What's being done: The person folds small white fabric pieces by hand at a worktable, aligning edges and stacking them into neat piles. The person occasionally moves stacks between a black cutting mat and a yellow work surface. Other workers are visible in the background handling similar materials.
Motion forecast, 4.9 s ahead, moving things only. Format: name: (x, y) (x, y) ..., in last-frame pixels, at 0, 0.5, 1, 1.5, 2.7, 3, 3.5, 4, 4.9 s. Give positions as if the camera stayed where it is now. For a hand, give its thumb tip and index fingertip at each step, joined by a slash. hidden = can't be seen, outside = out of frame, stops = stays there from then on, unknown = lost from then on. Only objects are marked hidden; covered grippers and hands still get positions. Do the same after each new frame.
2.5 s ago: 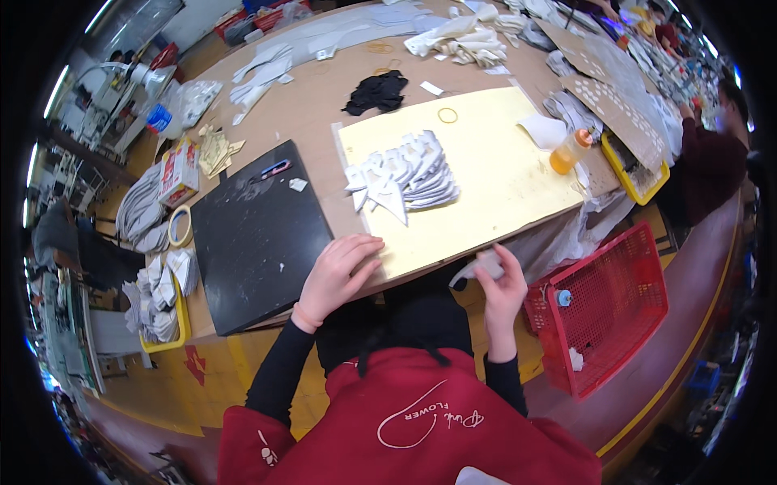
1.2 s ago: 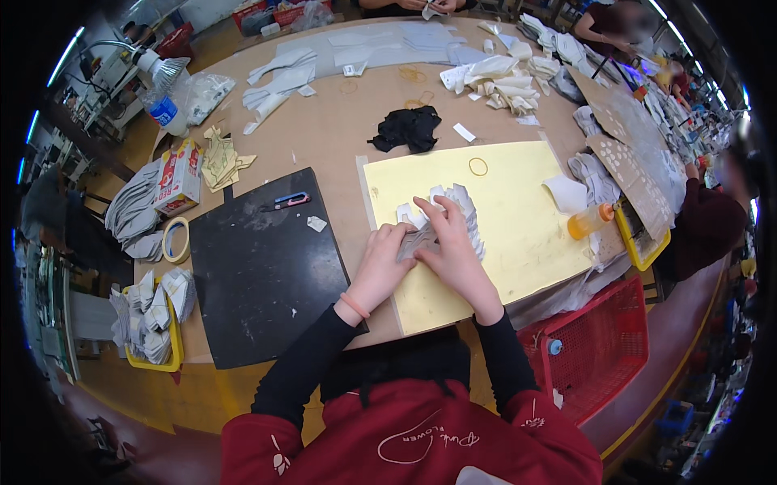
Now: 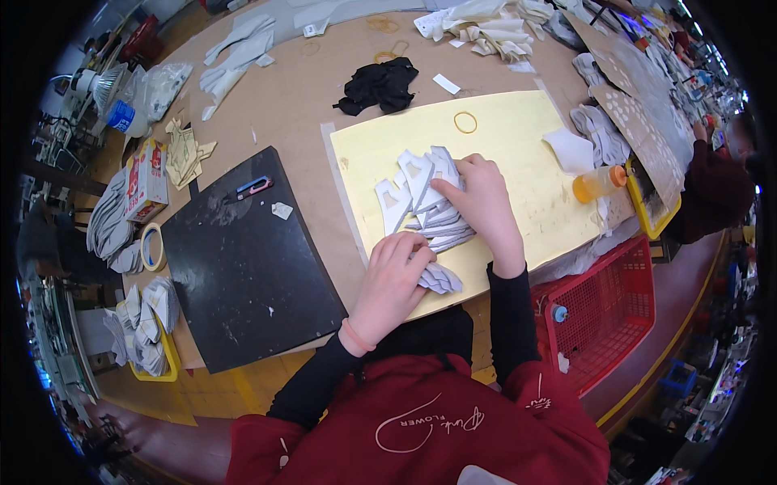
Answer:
stack of white fabric pieces: (431, 274) (417, 262) (422, 272) (417, 272) (408, 273) (410, 256) (410, 267) (414, 259) (414, 269)
bunch of white fabric pieces: (442, 176) (495, 172) (434, 263) hidden hidden hidden hidden hidden hidden
left hand: (426, 281)/(430, 257) (418, 276)/(417, 258) (422, 294)/(410, 248) (413, 280)/(412, 240) (411, 279)/(394, 250) (413, 272)/(393, 235) (410, 276)/(403, 253) (411, 273)/(404, 241) (414, 281)/(405, 245)
right hand: (442, 176)/(458, 162) (503, 182)/(513, 167) (436, 287)/(434, 241) (410, 313)/(416, 261) (421, 267)/(416, 236) (428, 292)/(437, 253) (513, 237)/(520, 222) (432, 290)/(444, 256) (438, 280)/(440, 254)

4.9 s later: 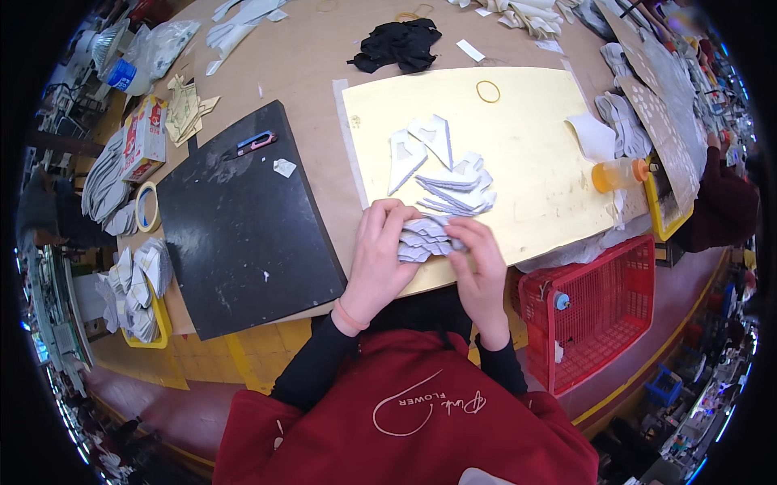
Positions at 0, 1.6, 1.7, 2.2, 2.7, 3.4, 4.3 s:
small pile of white fabric pieces: (458, 187) (458, 187) (458, 187) (458, 187) (458, 187) (458, 187) (443, 196)
left hand: (420, 252)/(414, 212) (420, 250)/(409, 208) (420, 247)/(409, 201) (416, 245)/(406, 210) (421, 253)/(419, 218) (428, 249)/(415, 186) (435, 258)/(422, 219)
right hand: (446, 253)/(451, 225) (426, 277)/(461, 205) (413, 278)/(474, 196) (436, 242)/(433, 223) (533, 225)/(533, 209) (466, 241)/(476, 188) (455, 204)/(465, 182)

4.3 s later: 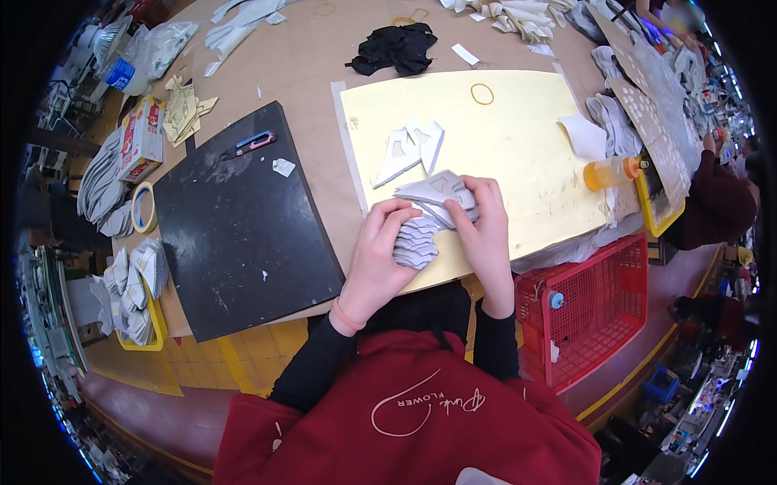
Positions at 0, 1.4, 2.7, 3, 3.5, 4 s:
stack of white fabric pieces: (414, 241) (436, 253) (438, 237) (429, 236) (403, 250) (405, 251)
white triangular fabric piece: (427, 142) (446, 117) hidden hidden hidden hidden
rubber band: (482, 93) (482, 93) (482, 93) (474, 98) (449, 239) (451, 282)
left hand: (432, 257)/(419, 218) (441, 264)/(437, 218) (445, 259)/(436, 194) (442, 251)/(424, 202) (393, 272)/(426, 224) (402, 283)/(414, 230)
right hand: (451, 204)/(461, 182) (451, 127)/(463, 94) (478, 127)/(480, 109) (487, 104)/(492, 100) (449, 251)/(459, 185) (421, 315)/(424, 217)

